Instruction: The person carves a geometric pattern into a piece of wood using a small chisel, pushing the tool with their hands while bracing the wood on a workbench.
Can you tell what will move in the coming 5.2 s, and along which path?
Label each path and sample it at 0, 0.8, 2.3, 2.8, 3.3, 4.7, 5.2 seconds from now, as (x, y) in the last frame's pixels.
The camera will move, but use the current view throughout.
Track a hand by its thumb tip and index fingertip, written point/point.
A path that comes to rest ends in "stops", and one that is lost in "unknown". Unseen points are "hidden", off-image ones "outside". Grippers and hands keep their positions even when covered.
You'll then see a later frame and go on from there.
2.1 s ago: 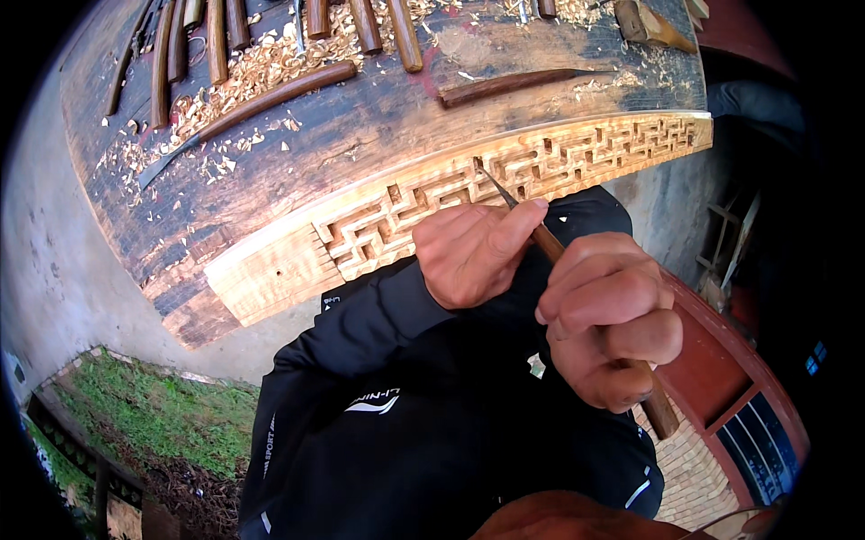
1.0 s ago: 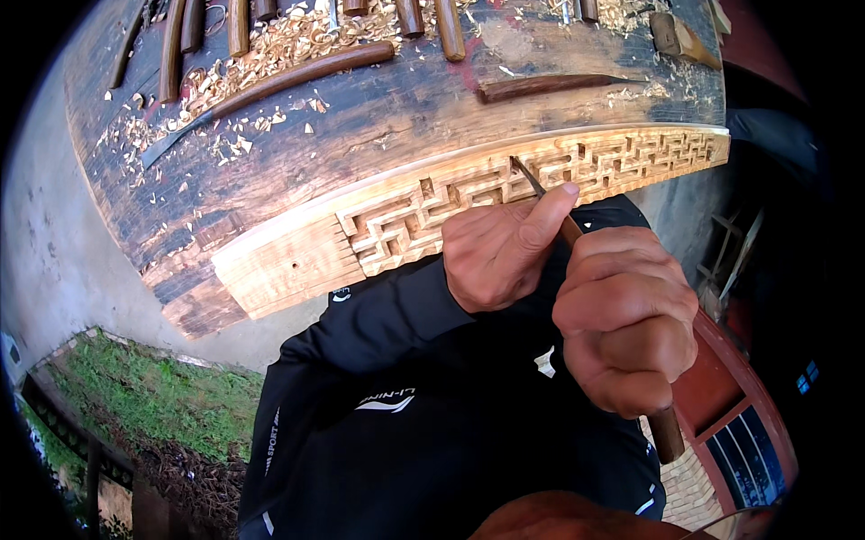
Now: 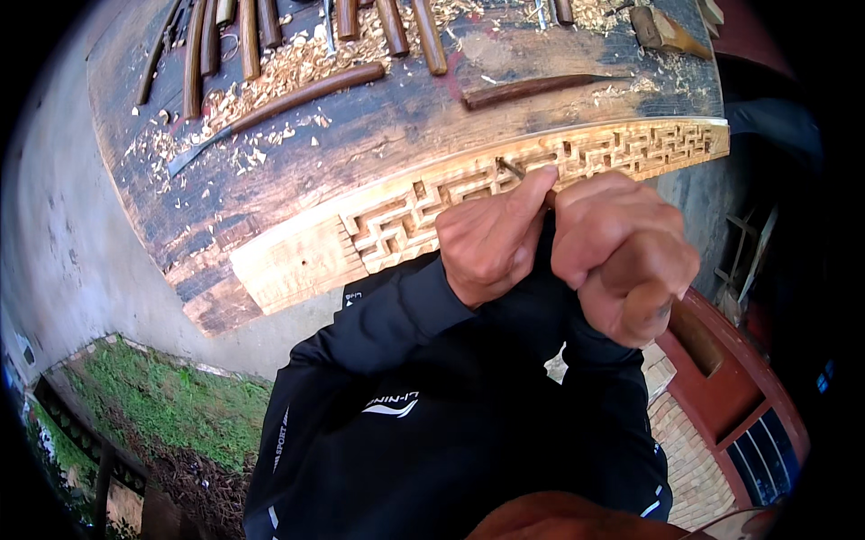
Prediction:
small wooden-handled chisel: (551, 198) (570, 219) (557, 186) (576, 218) (572, 208) (588, 237) (600, 221)
left hand: (529, 204)/(550, 163) (520, 216)/(554, 175) (539, 217)/(545, 171) (528, 215)/(553, 177) (531, 215)/(548, 169) (541, 226)/(569, 197) (548, 225)/(567, 181)
right hand: (677, 320)/(617, 276) (690, 347)/(622, 306) (719, 303)/(623, 255) (691, 384)/(635, 304) (703, 364)/(631, 291) (701, 409)/(644, 330) (751, 352)/(683, 308)

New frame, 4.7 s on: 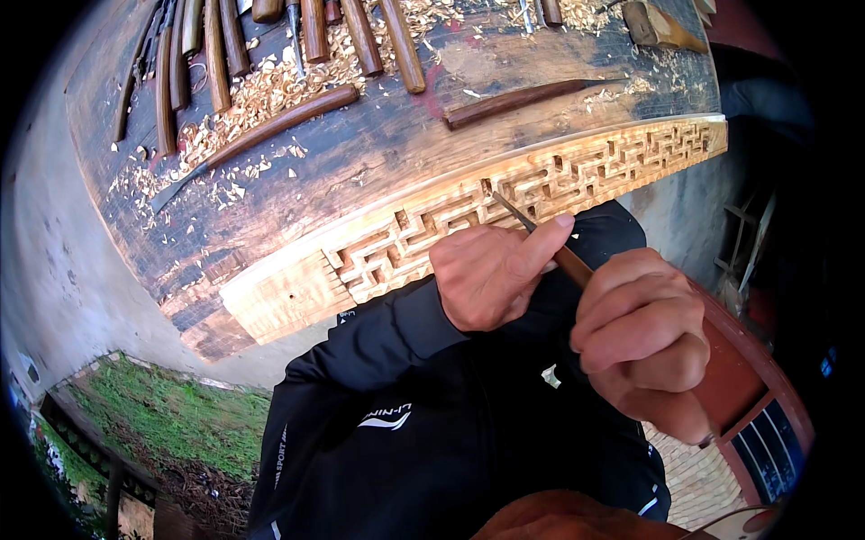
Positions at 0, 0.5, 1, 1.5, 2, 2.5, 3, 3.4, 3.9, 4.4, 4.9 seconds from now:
small wooden-handled chisel: (576, 269) (589, 252) (589, 232) (587, 225) (567, 229) (546, 244) (582, 248) (586, 239) (574, 235) (544, 239) (588, 243)
left hand: (530, 248)/(558, 221) (538, 246)/(554, 206) (543, 236)/(547, 189) (548, 235)/(547, 187) (541, 239)/(536, 188) (527, 246)/(532, 207) (538, 239)/(554, 202) (540, 239)/(557, 200) (537, 244)/(548, 200) (533, 245)/(537, 206) (542, 239)/(551, 205)
right hand: (682, 458)/(631, 371) (740, 407)/(673, 353) (773, 314)/(687, 319) (780, 310)/(693, 316) (743, 357)/(655, 321) (619, 433)/(605, 349) (685, 397)/(655, 348) (728, 365)/(674, 322) (737, 354)/(663, 316) (675, 386)/(609, 327) (762, 346)/(673, 333)

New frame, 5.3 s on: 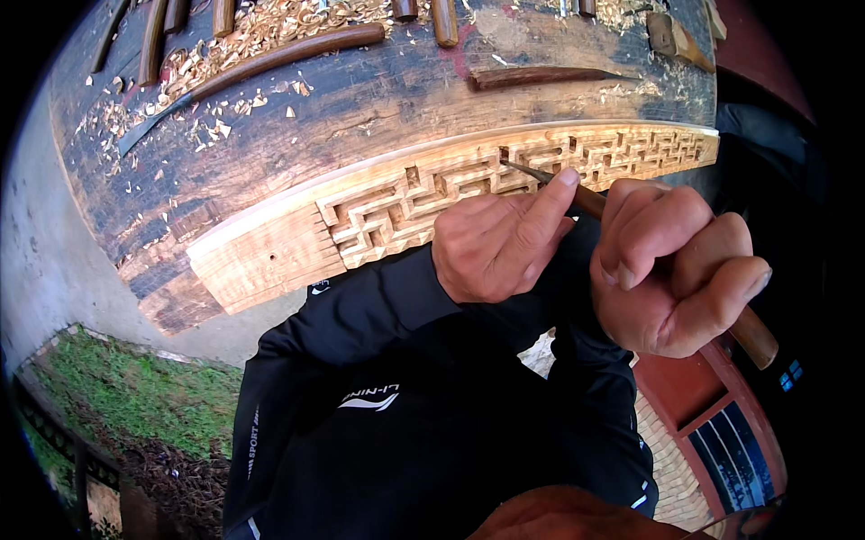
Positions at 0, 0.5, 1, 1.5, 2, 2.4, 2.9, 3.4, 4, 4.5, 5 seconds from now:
small wooden-handled chisel: (591, 202) (623, 225) (612, 223) (592, 218) (597, 217) (603, 237) (579, 223) (626, 254) (619, 238) (624, 245) (611, 236)
left hand: (549, 215)/(568, 170) (564, 224)/(591, 175) (562, 223)/(586, 181) (561, 223)/(572, 167) (554, 213)/(574, 171) (549, 215)/(581, 191) (552, 221)/(565, 177) (555, 228)/(592, 204) (548, 226)/(591, 204) (544, 221)/(592, 197) (538, 236)/(581, 193)
right hand: (767, 283)/(674, 290) (762, 394)/(704, 324) (760, 402)/(692, 317) (721, 395)/(667, 330) (741, 341)/(676, 313) (720, 383)/(672, 339) (725, 378)/(647, 316) (749, 366)/(693, 342) (736, 310)/(688, 305) (742, 375)/(696, 325) (742, 344)/(692, 324)

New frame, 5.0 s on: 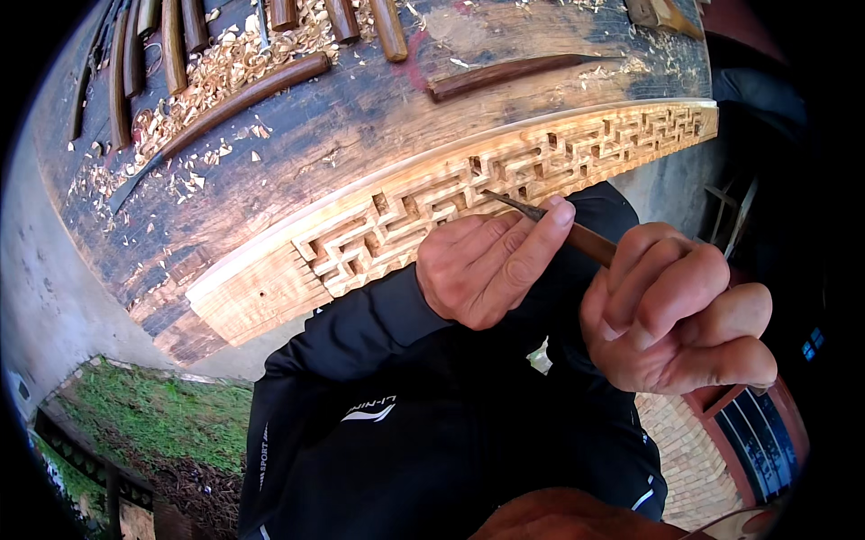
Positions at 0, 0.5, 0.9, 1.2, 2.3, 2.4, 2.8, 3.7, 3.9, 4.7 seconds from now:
small wooden-handled chisel: (593, 246) (574, 239) (591, 279) (569, 314) (557, 288) (576, 282) (576, 279) (565, 232) (565, 225) (577, 264)
left hand: (524, 244)/(560, 199) (525, 231)/(546, 192) (524, 241)/(567, 221) (505, 259)/(547, 242) (496, 241)/(547, 218) (511, 237)/(551, 218) (514, 237)/(548, 223) (520, 217)/(547, 190) (516, 212)/(542, 185) (510, 226)/(555, 218)
right hand: (740, 365)/(685, 341) (726, 385)/(670, 342) (689, 473)/(641, 397) (675, 478)/(625, 414) (601, 476)/(590, 389) (634, 463)/(602, 383) (651, 454)/(610, 378) (689, 411)/(618, 340) (708, 384)/(627, 328) (691, 386)/(622, 352)

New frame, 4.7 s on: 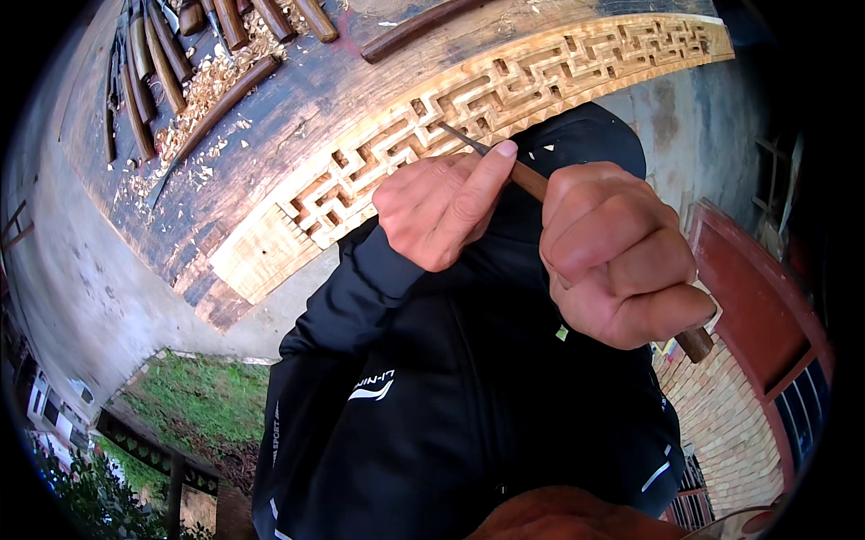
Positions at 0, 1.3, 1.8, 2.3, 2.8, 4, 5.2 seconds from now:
small wooden-handled chisel: (531, 182) (478, 161) (535, 206) (523, 203) (514, 198) (451, 150) (517, 168)
left hand: (485, 166)/(507, 141) (473, 162)/(478, 131) (484, 180)/(508, 155) (476, 174)/(499, 144) (490, 168)/(492, 141) (459, 161)/(457, 122) (487, 160)/(489, 126)
right hand: (702, 334)/(603, 286) (608, 325)/(534, 259) (653, 419)/(593, 322) (641, 431)/(587, 324) (646, 428)/(581, 318) (488, 388)/(461, 268) (680, 308)/(612, 271)

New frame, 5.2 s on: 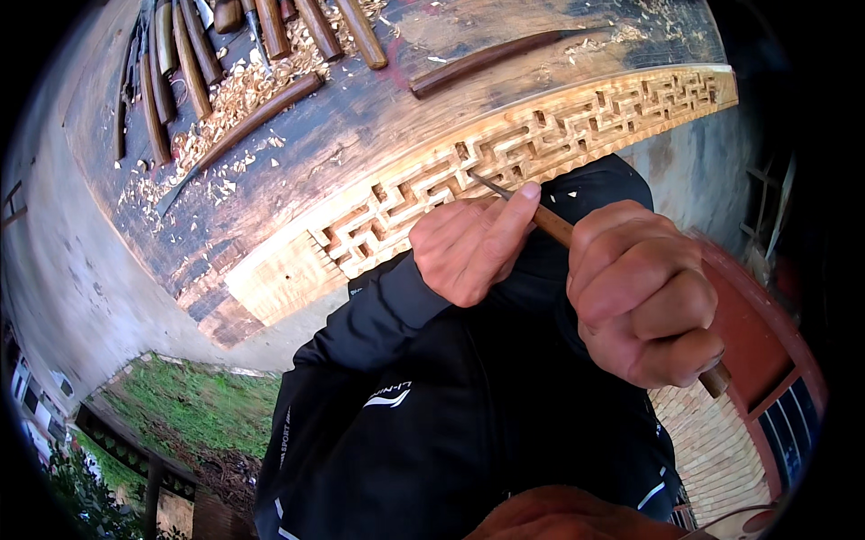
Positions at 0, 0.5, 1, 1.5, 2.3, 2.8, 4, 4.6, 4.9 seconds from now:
small wooden-handled chisel: (556, 227) (506, 213) (601, 358) (563, 241) (551, 244) (544, 241) (575, 228) (528, 210) (550, 341)
left hand: (513, 205)/(527, 180) (497, 206)/(503, 173) (496, 215)/(491, 173) (506, 208)/(537, 191) (502, 210)/(530, 196) (501, 213)/(524, 194) (530, 223)/(548, 190) (511, 222)/(511, 181) (491, 217)/(496, 194)
right hand: (686, 359)/(631, 323) (615, 407)/(543, 317) (551, 345)/(527, 296) (685, 379)/(623, 334) (649, 415)/(605, 342) (647, 429)/(598, 351) (727, 341)/(652, 314) (683, 322)/(589, 305) (440, 332)/(494, 306)

